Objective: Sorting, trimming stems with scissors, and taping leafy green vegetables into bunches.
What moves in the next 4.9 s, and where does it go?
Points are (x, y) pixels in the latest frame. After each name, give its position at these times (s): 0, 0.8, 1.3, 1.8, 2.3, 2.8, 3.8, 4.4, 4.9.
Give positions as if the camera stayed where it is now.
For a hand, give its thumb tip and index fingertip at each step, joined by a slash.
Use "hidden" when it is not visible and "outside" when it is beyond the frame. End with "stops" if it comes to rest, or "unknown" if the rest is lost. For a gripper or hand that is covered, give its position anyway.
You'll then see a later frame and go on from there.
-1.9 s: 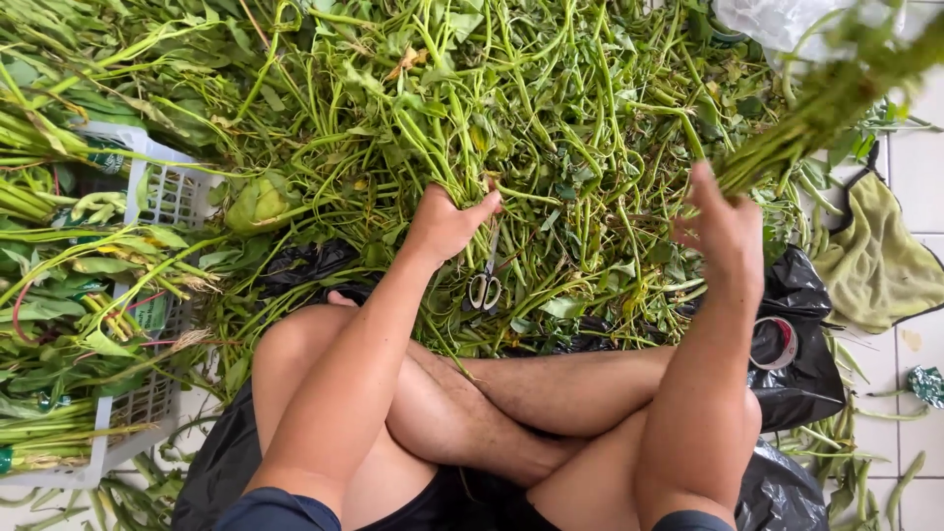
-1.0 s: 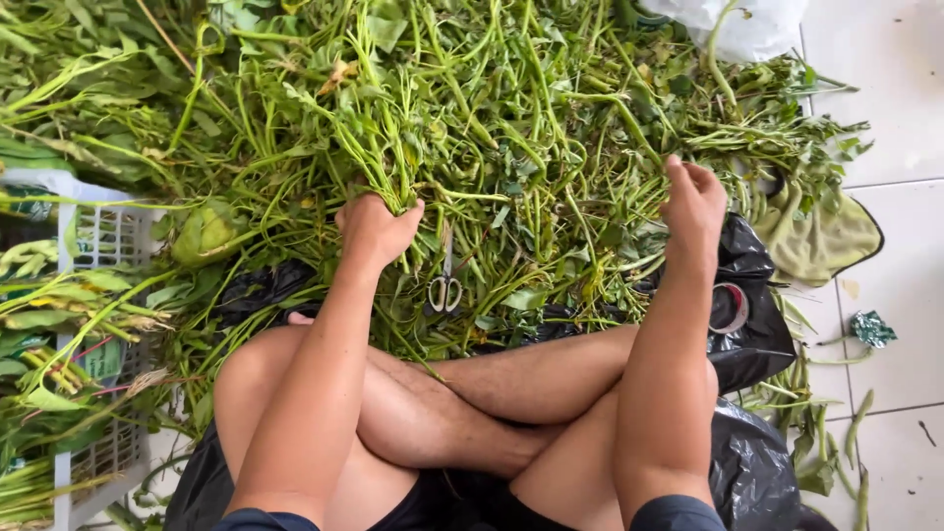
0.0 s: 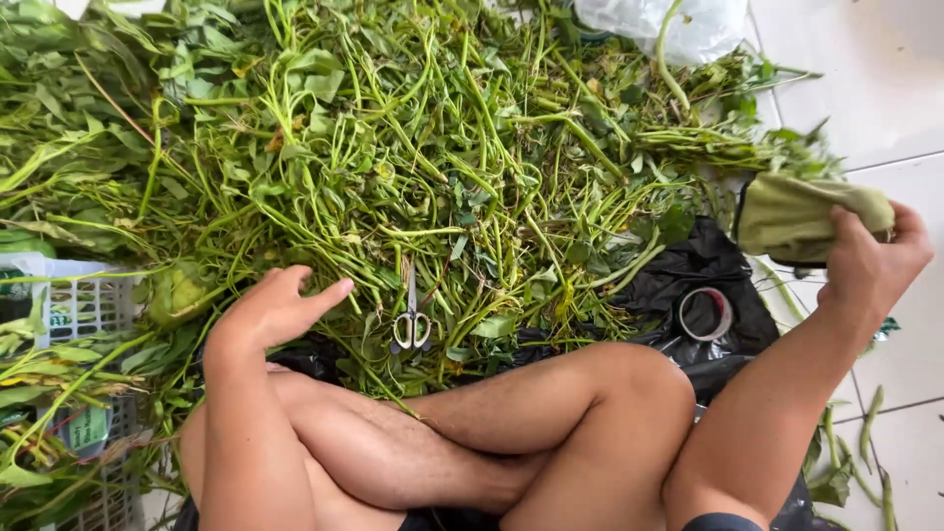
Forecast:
green cloth with black trim: (808, 218) (414, 292) (402, 298) (419, 296) (438, 291) (400, 261) (499, 257) (461, 258) (465, 259)
left hand: (344, 290)/(306, 275) (471, 268)/(498, 269) (387, 278)/(408, 272) (341, 279)/(361, 266) (324, 285)/(337, 269) (336, 244)/(342, 228) (430, 255)/(435, 255) (424, 254)/(411, 237) (415, 261)/(407, 242)
right hand: (850, 212)/(889, 201) (493, 274)/(494, 253) (469, 264)/(487, 238) (512, 250)/(490, 248) (479, 296)/(466, 282) (522, 233)/(508, 230) (601, 218)/(558, 203) (512, 257)/(513, 240) (542, 262)/(553, 271)

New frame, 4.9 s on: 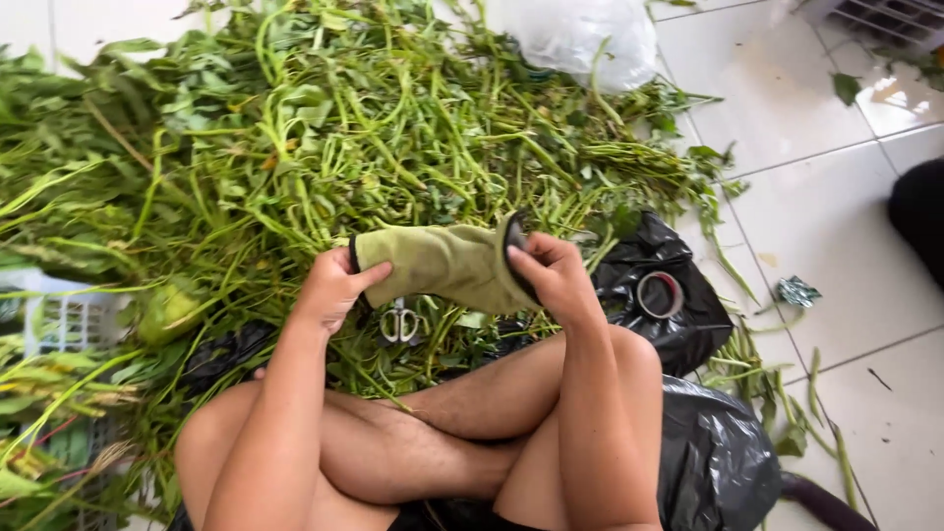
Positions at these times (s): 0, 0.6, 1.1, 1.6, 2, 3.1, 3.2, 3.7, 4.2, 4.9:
green cloth with black trim: (440, 267) (462, 265) (444, 261) (436, 282) (444, 288) (724, 245) stops
bunch of bright green leafy stems: (295, 207) (295, 207) (295, 207) (295, 207) (295, 207) (295, 207) (295, 207) (288, 203) (291, 191) (231, 213)
left hand: (394, 269)/(385, 253) (396, 262)/(386, 234) (410, 253)/(432, 257) (407, 250)/(417, 282) (407, 247)/(408, 294) (381, 260)/(384, 234) (329, 257)/(337, 232) (347, 244)/(309, 260) (347, 246)/(311, 242) (269, 237)/(271, 239)
right hand: (507, 259)/(518, 266) (553, 223)/(515, 253) (432, 320)/(415, 267) (425, 333)/(415, 307) (423, 331)/(418, 310) (746, 271)/(734, 273) (736, 262)/(731, 266) (445, 270)/(460, 295) (414, 294)/(425, 302) (700, 312)/(712, 313)

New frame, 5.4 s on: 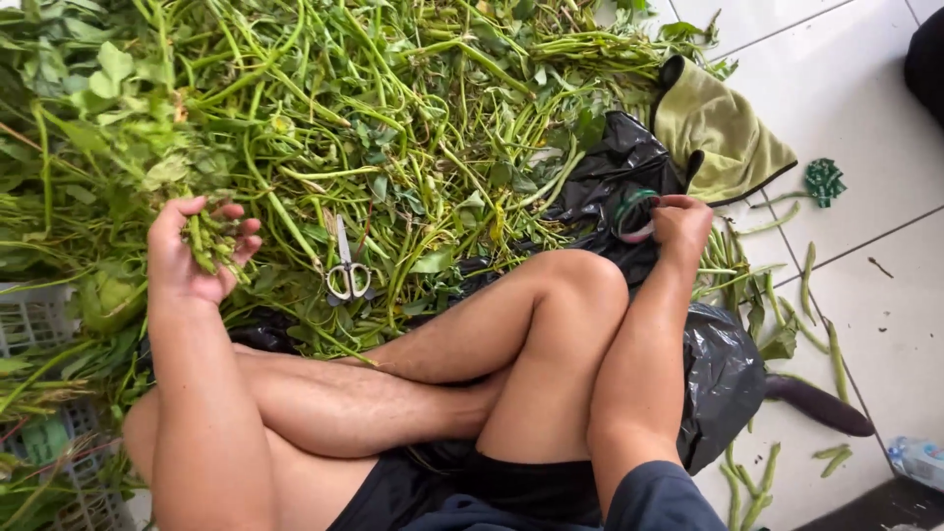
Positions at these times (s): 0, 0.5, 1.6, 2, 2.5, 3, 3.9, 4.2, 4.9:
roll of green tape: (637, 217) (426, 192) (361, 231) (354, 247) (350, 240) (353, 234) (358, 230) (359, 228) hidden
bunch of bright green leafy stems: (155, 162) (152, 140) (216, 152) (220, 156) (210, 159) (227, 150) (265, 157) (274, 154) (287, 137)
left hand: (197, 203)/(222, 198) (286, 177)/(325, 214) (371, 240)/(358, 218) (366, 249)/(357, 226) (350, 230)/(335, 228) (359, 192)/(349, 222) (358, 229)/(357, 214) (355, 226)/(344, 202) (382, 234)/(362, 185)
right hand: (658, 212)/(662, 202) (463, 181)/(464, 161) (386, 216)/(402, 215) (389, 219)/(400, 233) (398, 203)/(402, 223) (371, 226)/(382, 241) (366, 219)/(370, 241) (374, 213)/(375, 233) (376, 199)/(376, 222)

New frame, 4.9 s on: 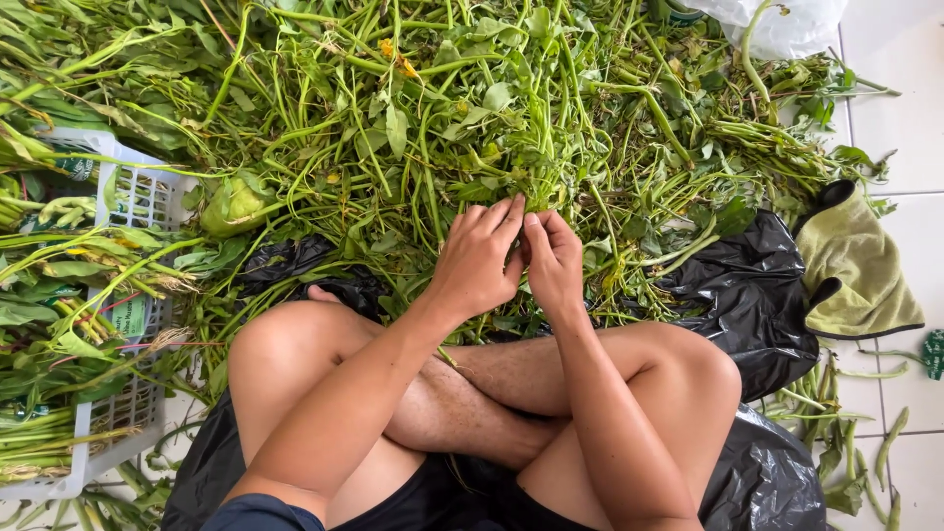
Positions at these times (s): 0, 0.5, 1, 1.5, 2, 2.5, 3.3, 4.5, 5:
roll of green tape: hidden hidden hidden (509, 228) (508, 239) (516, 263) (523, 253) (514, 278) (511, 269)
bunch of bright green leafy stems: (534, 148) (533, 143) (537, 140) (524, 135) (510, 135) (516, 153) (524, 166) (534, 185) (532, 182)
left hand: (520, 249)/(521, 197) (514, 227)/(516, 198) (514, 228)/(509, 195) (503, 207)/(496, 192) (497, 196)/(498, 191) (506, 212)/(503, 206) (514, 248)/(494, 242) (515, 274)/(490, 236) (496, 279)/(478, 260)
right hand: (529, 216)/(517, 235) (525, 214)/(500, 235) (524, 213)/(506, 222) (503, 230)/(505, 243) (510, 227)/(507, 246) (515, 239)/(516, 265) (508, 248)/(530, 249) (512, 266)/(509, 270) (493, 265)/(512, 251)

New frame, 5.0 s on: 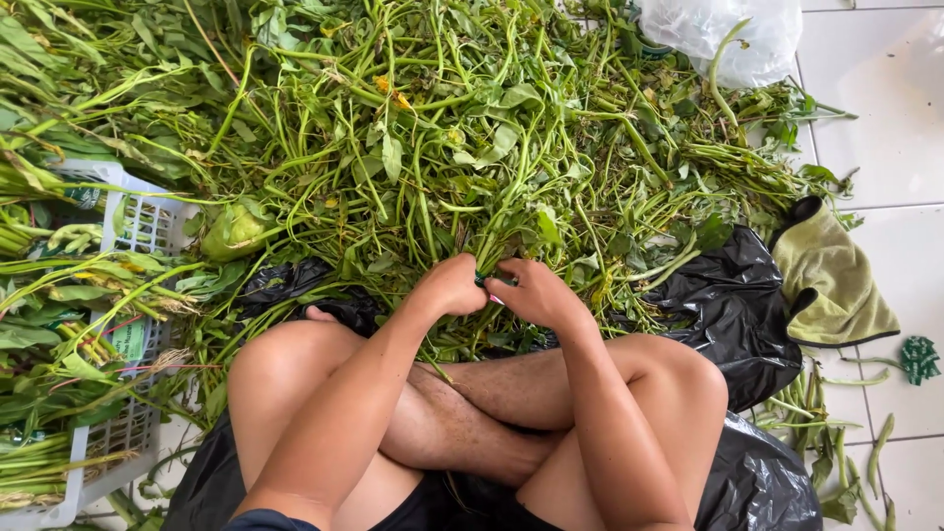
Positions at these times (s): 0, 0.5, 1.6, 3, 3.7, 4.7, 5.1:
roll of green tape: (500, 286) (512, 278) (510, 274) (510, 254) (504, 268) (505, 257) (509, 255)
bunch of bright green leafy stems: (516, 204) (522, 187) (533, 192) (516, 167) (519, 180) (535, 159) (530, 158)
left hand: (487, 297)/(468, 281) (502, 272)/(476, 238) (501, 230)/(482, 233) (478, 234)/(483, 214) (495, 249)/(479, 245) (481, 231)/(478, 226) (477, 227)/(480, 220)
right hand: (482, 282)/(500, 269) (504, 266)/(520, 286) (498, 264)/(518, 278) (504, 251)/(510, 263) (494, 264)/(506, 276) (494, 252)/(509, 275) (494, 250)/(508, 274)

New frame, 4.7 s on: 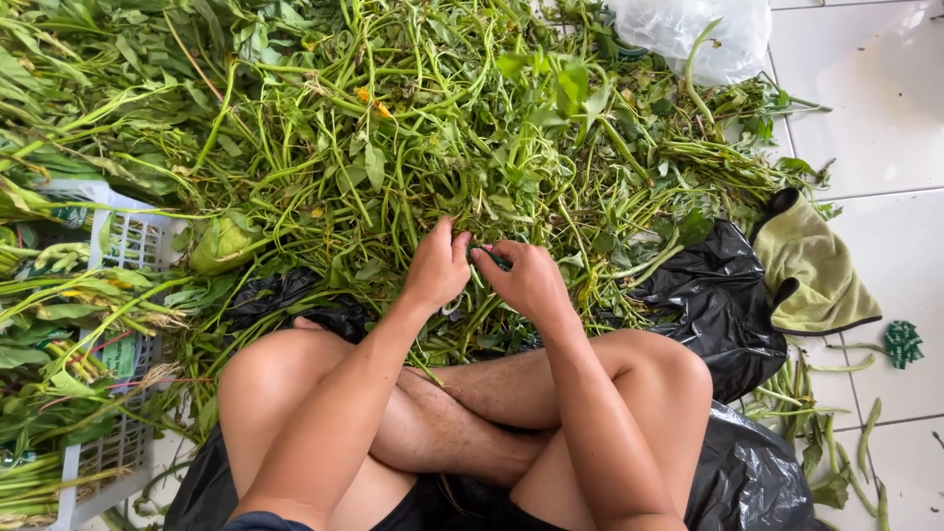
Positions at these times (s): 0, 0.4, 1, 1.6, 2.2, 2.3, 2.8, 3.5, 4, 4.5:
bunch of bright green leafy stems: (516, 162) (511, 162) (508, 163) (504, 162) (518, 191) (513, 189) (509, 183) (518, 194) (512, 187) (510, 189)
left hand: (466, 235)/(464, 230) (462, 232)/(465, 225) (463, 229)/(462, 222) (461, 232)/(468, 230) (478, 245)/(475, 243) (486, 246)/(481, 252) (498, 250)/(484, 259) (502, 291)/(480, 254) (491, 272)/(474, 267) (492, 268)/(476, 265)
right hand: (480, 255)/(496, 277) (479, 254)/(495, 276) (482, 253)/(501, 280) (487, 254)/(507, 278) (485, 264)/(497, 278) (484, 265)/(498, 277) (504, 255)/(504, 278) (499, 266)/(500, 279) stops

